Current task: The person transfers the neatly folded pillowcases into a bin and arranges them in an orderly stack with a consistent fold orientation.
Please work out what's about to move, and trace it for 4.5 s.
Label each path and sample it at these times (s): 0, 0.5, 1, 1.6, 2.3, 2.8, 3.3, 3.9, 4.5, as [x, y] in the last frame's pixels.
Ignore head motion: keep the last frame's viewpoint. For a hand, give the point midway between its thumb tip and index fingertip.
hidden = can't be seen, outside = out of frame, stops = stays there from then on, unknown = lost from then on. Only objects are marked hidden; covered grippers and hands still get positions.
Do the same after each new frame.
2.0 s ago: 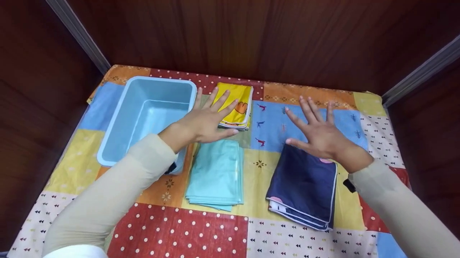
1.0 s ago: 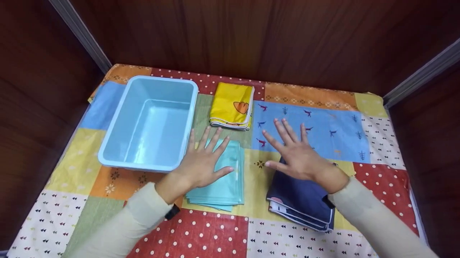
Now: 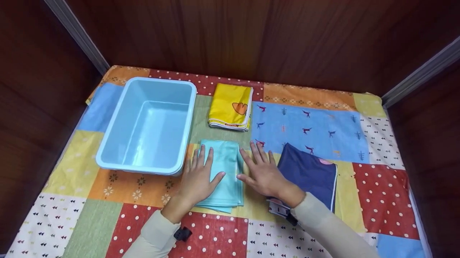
left hand: [222, 158] [214, 156] [208, 153] [209, 158] [211, 158] [210, 158] [210, 158] [212, 157] [213, 155]

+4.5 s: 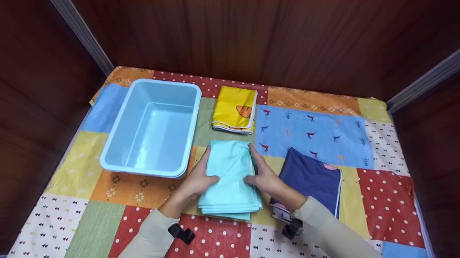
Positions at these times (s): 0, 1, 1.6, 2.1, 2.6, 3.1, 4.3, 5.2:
folded turquoise pillowcase: [230, 178] [234, 166] [234, 155] [224, 146] [210, 138] [193, 131] [164, 124] [154, 126]
left hand: [217, 159] [219, 143] [219, 132] [209, 123] [194, 116] [179, 109] [155, 102] [143, 103]
right hand: [251, 159] [258, 144] [259, 134] [249, 123] [234, 115] [219, 108] [194, 103] [181, 106]

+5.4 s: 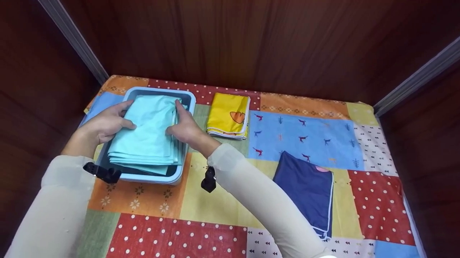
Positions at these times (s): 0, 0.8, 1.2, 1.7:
folded turquoise pillowcase: [149, 132] [158, 149] stops
left hand: [138, 110] [136, 104] [147, 98] [171, 85]
right hand: [175, 112] [177, 109] [183, 104] [202, 87]

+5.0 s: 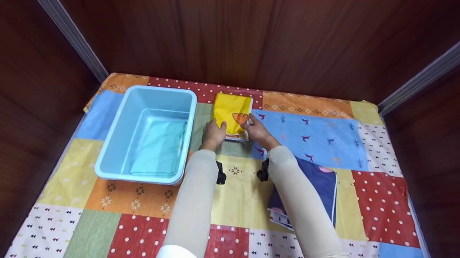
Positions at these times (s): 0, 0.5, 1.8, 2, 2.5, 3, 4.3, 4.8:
folded yellow carrot-print pillowcase: [232, 116] [232, 125] [235, 128] [235, 129] [235, 130] [236, 131] [242, 118] [246, 114]
left hand: [223, 118] [219, 122] [223, 119] [227, 122] [229, 128] [228, 128] [232, 114] [236, 110]
right hand: [250, 116] [253, 119] [256, 122] [251, 122] [246, 130] [248, 129] [256, 115] [260, 111]

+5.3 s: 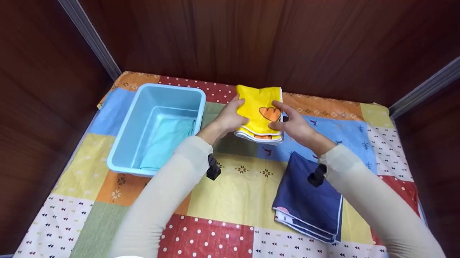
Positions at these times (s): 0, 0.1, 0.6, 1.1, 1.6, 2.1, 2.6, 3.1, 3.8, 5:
folded yellow carrot-print pillowcase: [259, 113] [260, 113] [261, 115] [261, 119] [259, 122] [253, 128] [246, 131] [237, 130] [222, 126] [187, 121]
left hand: [250, 106] [251, 106] [252, 109] [249, 114] [246, 117] [240, 122] [233, 126] [222, 127] [208, 125] [173, 119]
right hand: [273, 111] [275, 111] [278, 114] [278, 118] [277, 121] [272, 126] [265, 127] [256, 126] [241, 122] [206, 116]

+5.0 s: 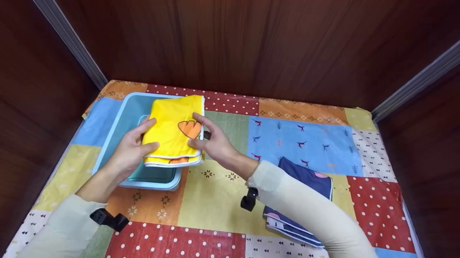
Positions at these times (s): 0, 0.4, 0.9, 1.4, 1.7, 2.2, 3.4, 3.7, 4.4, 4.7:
folded yellow carrot-print pillowcase: [174, 130] [162, 132] [153, 133] [151, 138] [156, 148] stops
left hand: [161, 128] [148, 128] [138, 128] [128, 126] [129, 125] [159, 127] [208, 141] [218, 141] [246, 161] [257, 162]
right hand: [194, 125] [183, 128] [173, 131] [178, 128] [192, 121] [204, 129] [245, 150] unknown

